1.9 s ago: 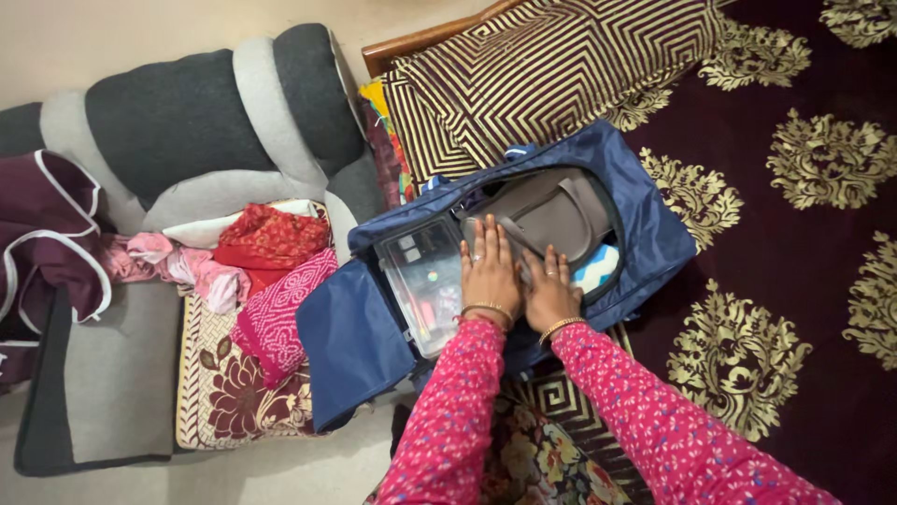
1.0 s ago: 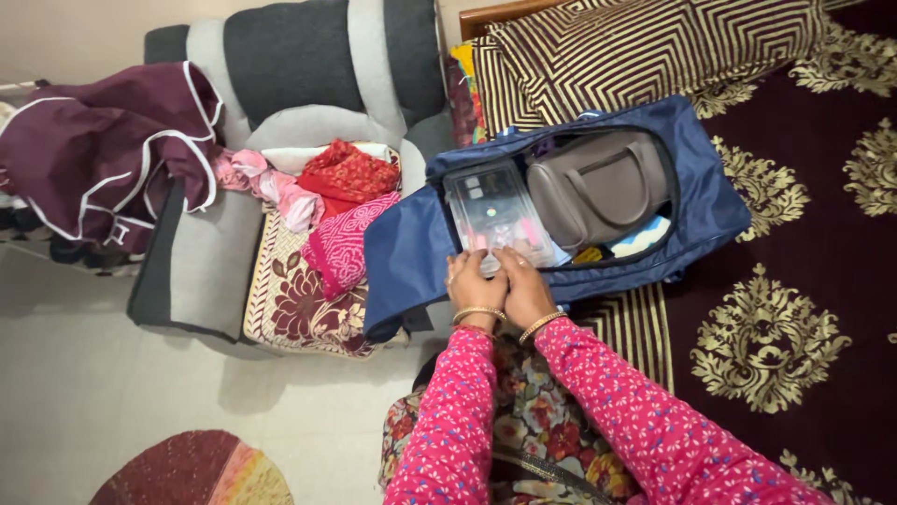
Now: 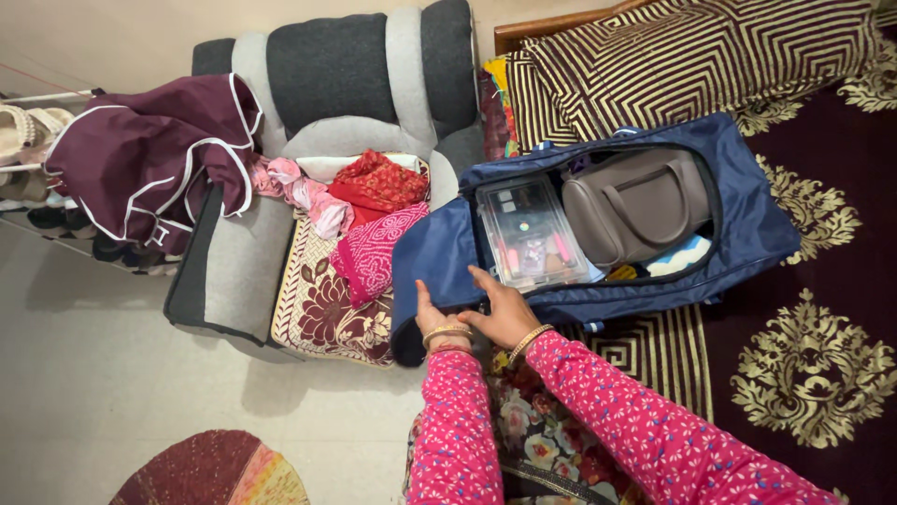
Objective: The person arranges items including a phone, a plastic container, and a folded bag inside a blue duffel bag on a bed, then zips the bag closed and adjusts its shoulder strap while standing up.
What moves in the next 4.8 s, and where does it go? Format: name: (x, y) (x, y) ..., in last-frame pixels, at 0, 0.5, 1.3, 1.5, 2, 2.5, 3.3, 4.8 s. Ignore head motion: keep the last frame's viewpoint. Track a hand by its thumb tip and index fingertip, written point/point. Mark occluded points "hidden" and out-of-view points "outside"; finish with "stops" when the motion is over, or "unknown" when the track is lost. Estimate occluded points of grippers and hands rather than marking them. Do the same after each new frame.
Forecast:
blue duffel bag: (621, 224) (636, 241) (530, 219) (522, 210) (512, 210) (524, 220) (481, 209) (448, 191)
left hand: (411, 270)/(430, 272) (433, 236)/(425, 232) (412, 277)/(400, 260) (401, 269)/(378, 265) (397, 265)/(395, 266) (394, 283)/(392, 278) (409, 258)/(403, 258) (377, 257)/(370, 244)
right hand: (461, 319)/(474, 264) (470, 318)/(492, 261) (470, 272)/(468, 271) (443, 266)/(441, 267) (410, 269)/(414, 266) (401, 294)/(399, 284) (401, 268)/(410, 267) (388, 237)/(395, 243)

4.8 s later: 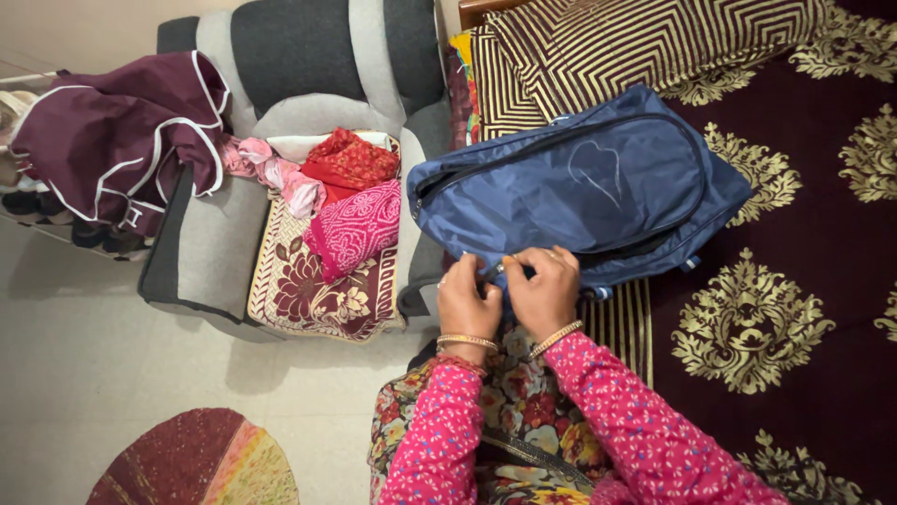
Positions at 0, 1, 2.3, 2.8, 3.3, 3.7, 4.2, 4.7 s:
blue duffel bag: (575, 192) (582, 215) (559, 244) (542, 239) (528, 265) (528, 280) (519, 294) (494, 299)
left hand: (486, 282)/(478, 266) (490, 312)/(491, 293) (500, 298)/(508, 293) (475, 292)/(480, 282) (463, 313)/(463, 310) (459, 330)/(458, 325) (462, 342)/(464, 330) (503, 340)/(505, 334)
right hand: (506, 257)/(515, 265) (548, 268)/(559, 279) (514, 292)/(526, 297) (528, 287)/(538, 294) (516, 313)/(526, 322) (500, 340)/(510, 347) (592, 328)/(601, 336) (573, 341)/(581, 350)

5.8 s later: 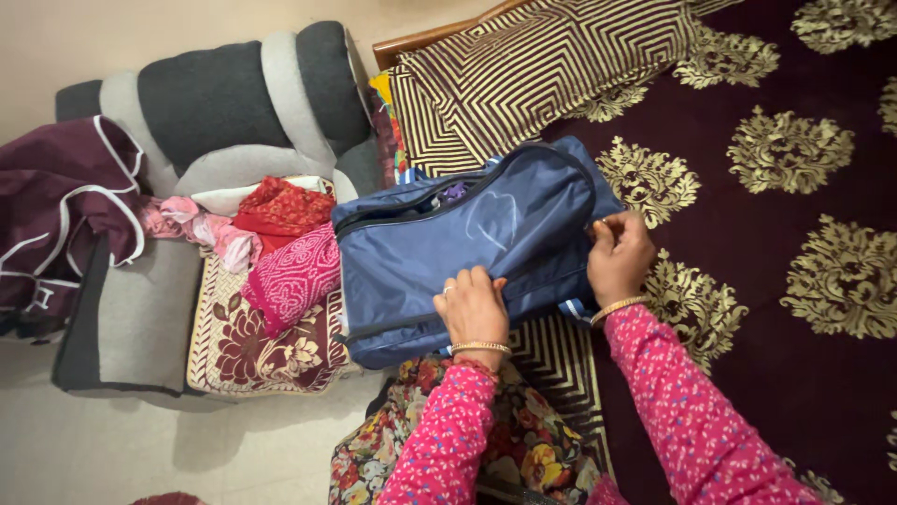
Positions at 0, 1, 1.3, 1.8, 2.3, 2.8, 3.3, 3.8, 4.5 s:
blue duffel bag: (476, 252) (475, 253) (512, 268) (524, 274) (525, 280) (523, 285) (511, 289) (507, 285) (576, 291)
left hand: (501, 278)/(485, 282) (449, 270)/(441, 258) (422, 204)/(418, 195) (509, 269)/(509, 257) (529, 288)/(532, 262) (510, 301)/(503, 272) (471, 319)/(467, 302) (524, 301)/(432, 288) (500, 250)/(488, 211)
right hand: (601, 221)/(609, 224) (612, 220)/(622, 220) (573, 277)/(583, 283) (564, 268)/(571, 275) (568, 268)/(576, 271) (566, 290)/(571, 298) (606, 269)/(613, 275) (627, 261)/(626, 274) (647, 314)/(644, 322)

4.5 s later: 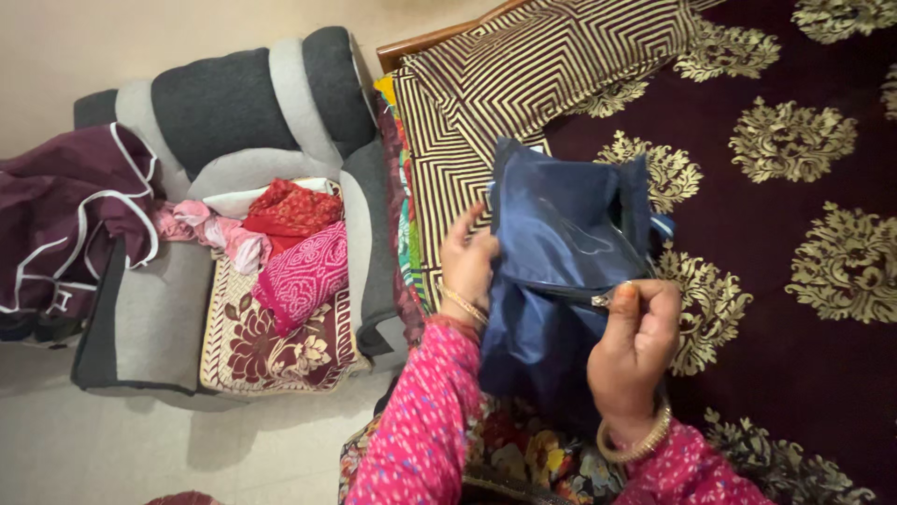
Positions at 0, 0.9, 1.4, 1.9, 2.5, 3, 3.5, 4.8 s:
blue duffel bag: (563, 274) (546, 266) (533, 272) (531, 275) (530, 272) (536, 272) (536, 270) (566, 273)
left hand: (495, 241)/(484, 205) (478, 230)/(491, 211) (489, 271)/(496, 257) (472, 274)/(476, 262) (559, 293)/(562, 287) (566, 307)/(562, 302) (598, 314)/(580, 284) (536, 298)/(537, 269)
right hand: (622, 287)/(619, 296) (537, 280)/(546, 284) (521, 293)/(524, 286) (583, 284)/(585, 274) (592, 283)/(596, 281) (644, 244)/(651, 244) (649, 236)/(655, 236) (600, 285)/(597, 284)

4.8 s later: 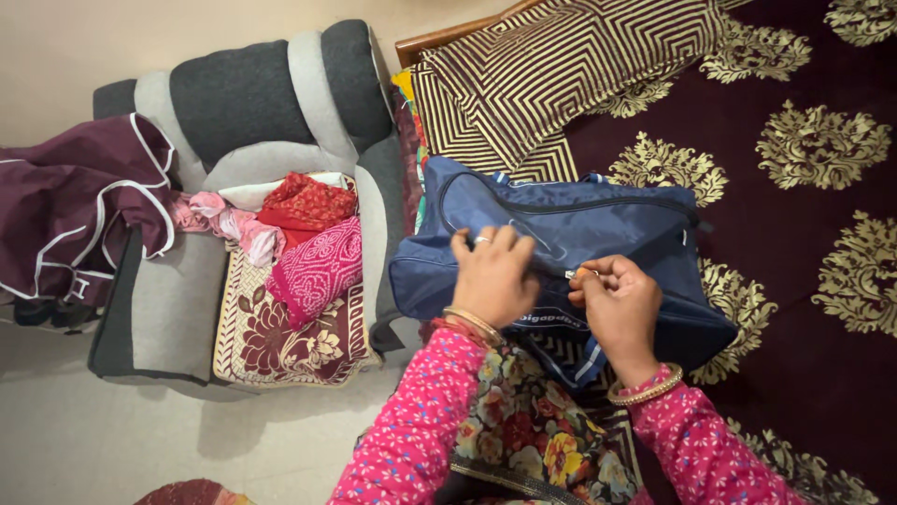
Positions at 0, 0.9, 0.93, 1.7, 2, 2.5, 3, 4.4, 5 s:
blue duffel bag: (554, 257) (561, 262) (562, 261) (560, 257) (556, 261) (556, 268) (558, 269) (563, 272) (563, 278)
left hand: (524, 279)/(526, 251) (560, 286)/(558, 273) (560, 287)/(557, 273) (598, 306)/(570, 288) (630, 303)/(613, 284) (625, 308)/(611, 299) (631, 310)/(614, 304) (549, 287)/(525, 246) (531, 287)/(504, 247)
right hand: (585, 269)/(582, 269) (575, 286)/(583, 291) (576, 286)/(584, 292) (644, 291)/(651, 297) (639, 299)/(648, 300) (707, 323)/(716, 328) (740, 331)/(753, 338) (545, 315)/(560, 268) (536, 318)/(549, 273)

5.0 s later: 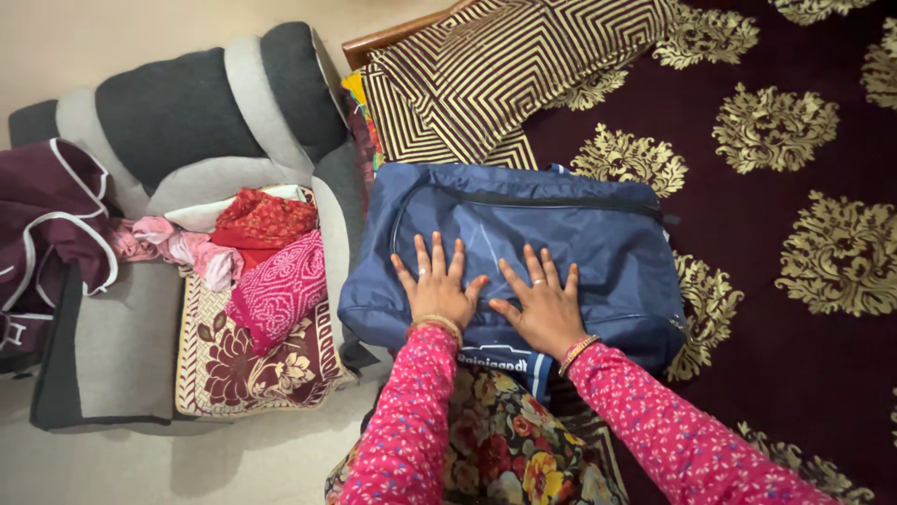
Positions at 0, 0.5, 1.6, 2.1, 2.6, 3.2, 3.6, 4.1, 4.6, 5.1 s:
left hand: (485, 274)/(457, 236) (487, 283)/(455, 245) (540, 316)/(519, 269) (558, 330)/(544, 286) (602, 327)/(579, 300) (593, 372)/(577, 309) (547, 364)/(537, 308) (464, 326)/(459, 303) (391, 207)/(378, 229) (517, 286)/(527, 245)
right hand: (491, 304)/(501, 259) (490, 303)/(503, 258) (532, 307)/(562, 267) (548, 328)/(561, 278) (600, 313)/(633, 283) (582, 339)/(608, 294) (554, 363)/(572, 303) (522, 348)/(531, 334) (553, 292)/(548, 302) (551, 258)/(554, 251)

